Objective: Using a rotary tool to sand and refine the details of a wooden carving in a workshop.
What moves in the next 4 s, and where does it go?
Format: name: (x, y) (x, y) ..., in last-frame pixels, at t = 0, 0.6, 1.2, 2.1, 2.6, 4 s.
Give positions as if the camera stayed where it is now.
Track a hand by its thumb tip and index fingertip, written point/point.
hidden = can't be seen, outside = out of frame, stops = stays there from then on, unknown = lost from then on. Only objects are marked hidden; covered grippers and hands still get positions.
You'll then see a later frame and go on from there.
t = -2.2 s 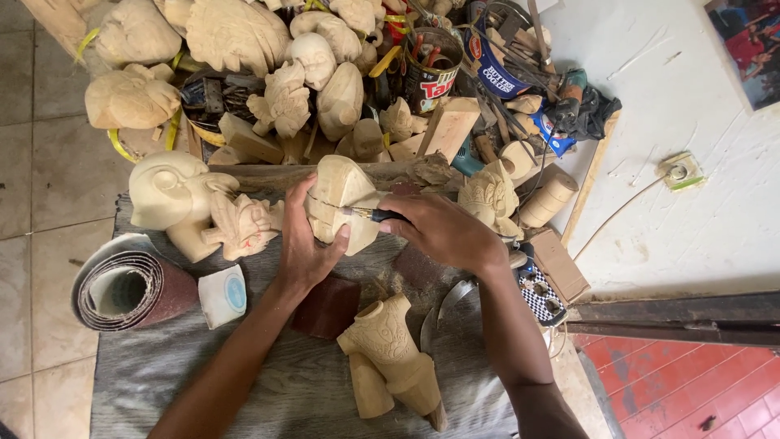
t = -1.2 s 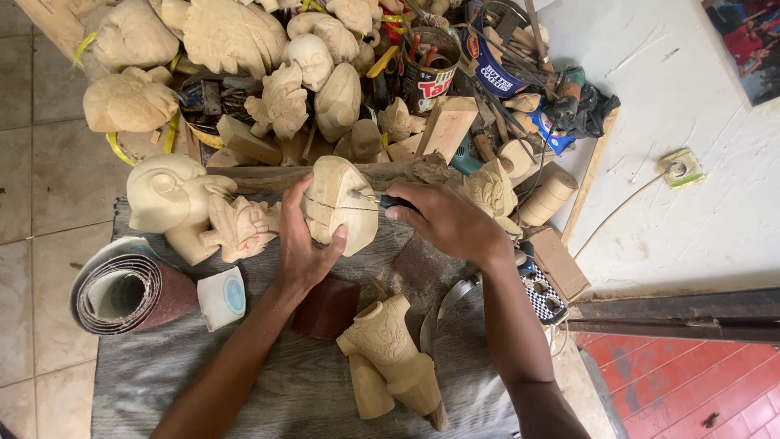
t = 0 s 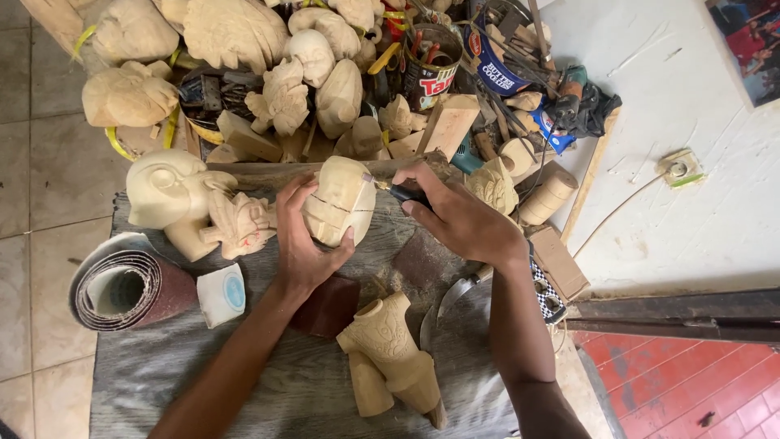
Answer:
rough wooden head carving with cut lines: (340, 201) (343, 200) (348, 202) (350, 203) (357, 206) (345, 200)
black rotary tool handpiece: (402, 193) (397, 198) (400, 204) (399, 207) (408, 200) (393, 214)
left hand: (350, 232)/(313, 184) (349, 228)/(316, 181) (357, 232)/(326, 183) (359, 232)/(327, 185) (363, 236)/(337, 190) (352, 230)/(320, 182)
right hand: (411, 208)/(395, 187) (395, 210)/(388, 202) (402, 217)/(396, 213) (406, 217)/(398, 214) (412, 211)/(403, 208) (393, 222)/(380, 218)

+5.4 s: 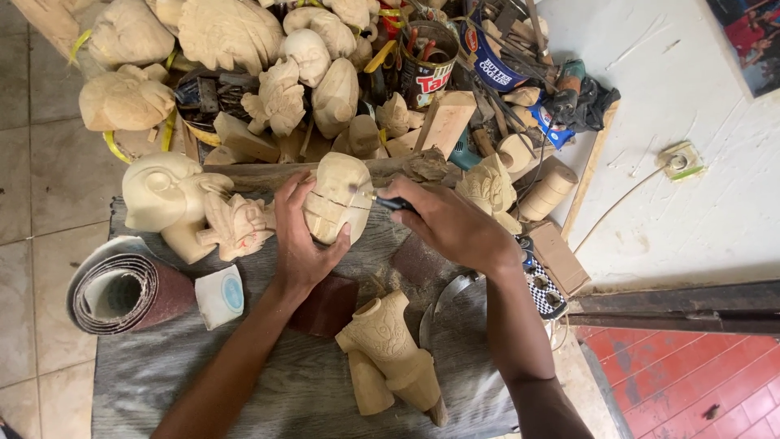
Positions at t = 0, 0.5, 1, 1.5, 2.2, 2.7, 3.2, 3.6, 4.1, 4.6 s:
black rotary tool handpiece: (391, 204) (388, 211) (394, 209) (395, 194) (391, 203) (393, 199) (406, 198) (405, 204) (398, 211) (394, 212)
left hand: (347, 225)/(312, 180) (347, 227)/(312, 180) (347, 227)/(311, 180) (347, 226)/(312, 181) (346, 223)/(311, 178) (348, 225)/(314, 181) (358, 234)/(328, 188) stops
right hand: (392, 214)/(384, 212) (385, 220)/(377, 217) (393, 221)/(381, 218) (400, 212)/(391, 205) (391, 222)/(374, 209) (389, 215)/(374, 203) (405, 213)/(388, 201) (400, 219)/(384, 206) (393, 227)/(377, 216) (389, 230)/(371, 218)

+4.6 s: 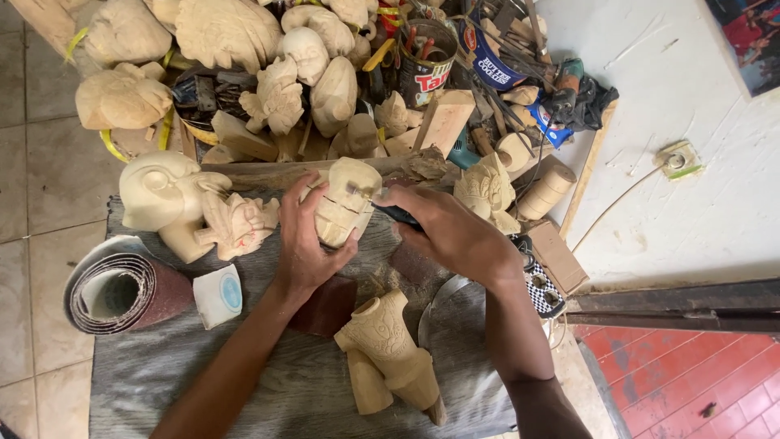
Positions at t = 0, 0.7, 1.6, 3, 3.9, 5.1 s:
left hand: (356, 232)/(327, 187) (354, 232)/(327, 185) (345, 225)/(310, 179) (345, 223)/(310, 178) (351, 235)/(331, 187) (358, 238)/(327, 186)
right hand: (389, 229)/(371, 217) (405, 220)/(388, 208) (396, 216)/(381, 202) (391, 229)/(378, 209) (407, 224)/(393, 211) (403, 219)/(390, 206)

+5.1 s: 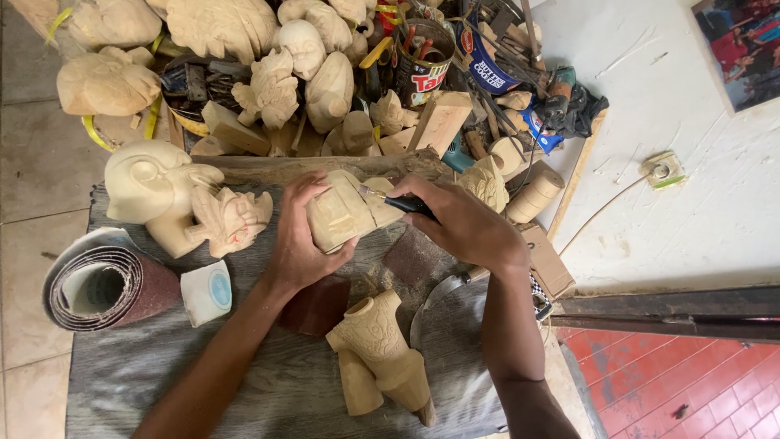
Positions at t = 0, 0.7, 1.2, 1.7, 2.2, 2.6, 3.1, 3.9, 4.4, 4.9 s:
black rotary tool handpiece: (403, 202) (403, 215) (404, 213) (408, 221) (407, 222) (404, 219) (405, 223) (410, 205) (417, 206) (403, 194)

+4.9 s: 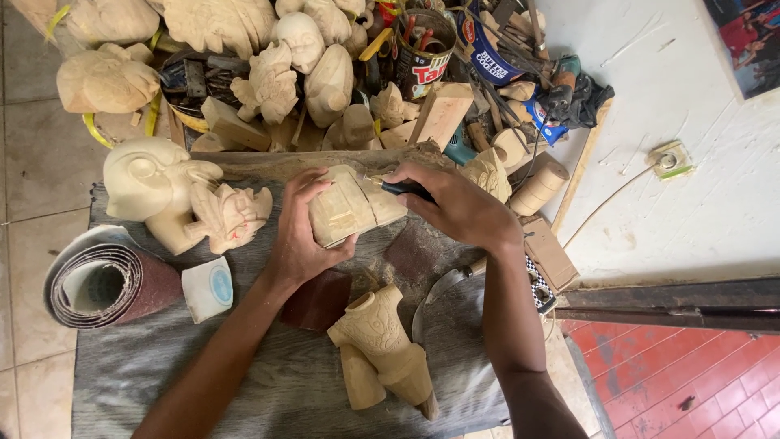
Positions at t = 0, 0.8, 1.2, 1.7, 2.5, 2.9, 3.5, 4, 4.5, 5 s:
black rotary tool handpiece: (402, 188) (412, 204) (413, 210) (414, 212) (410, 205) (408, 202) (408, 189) (402, 197) (409, 200) (413, 196)
left hand: (356, 232)/(331, 181) (353, 229)/(322, 177) (348, 224)/(315, 175) (348, 223)/(314, 175) (357, 234)/(328, 182) (357, 234)/(330, 183) (357, 235)/(328, 181) (356, 235)/(329, 182) (356, 233)/(327, 181) (351, 227)/(319, 177)
right hand: (398, 201)/(387, 195) (412, 214)/(394, 206) (415, 217)/(396, 209) (414, 219)/(397, 214) (411, 212)/(395, 205) (407, 210)/(390, 202) (405, 201)/(393, 195) (399, 208)/(383, 200) (408, 212)/(387, 201) (412, 210)/(396, 202)

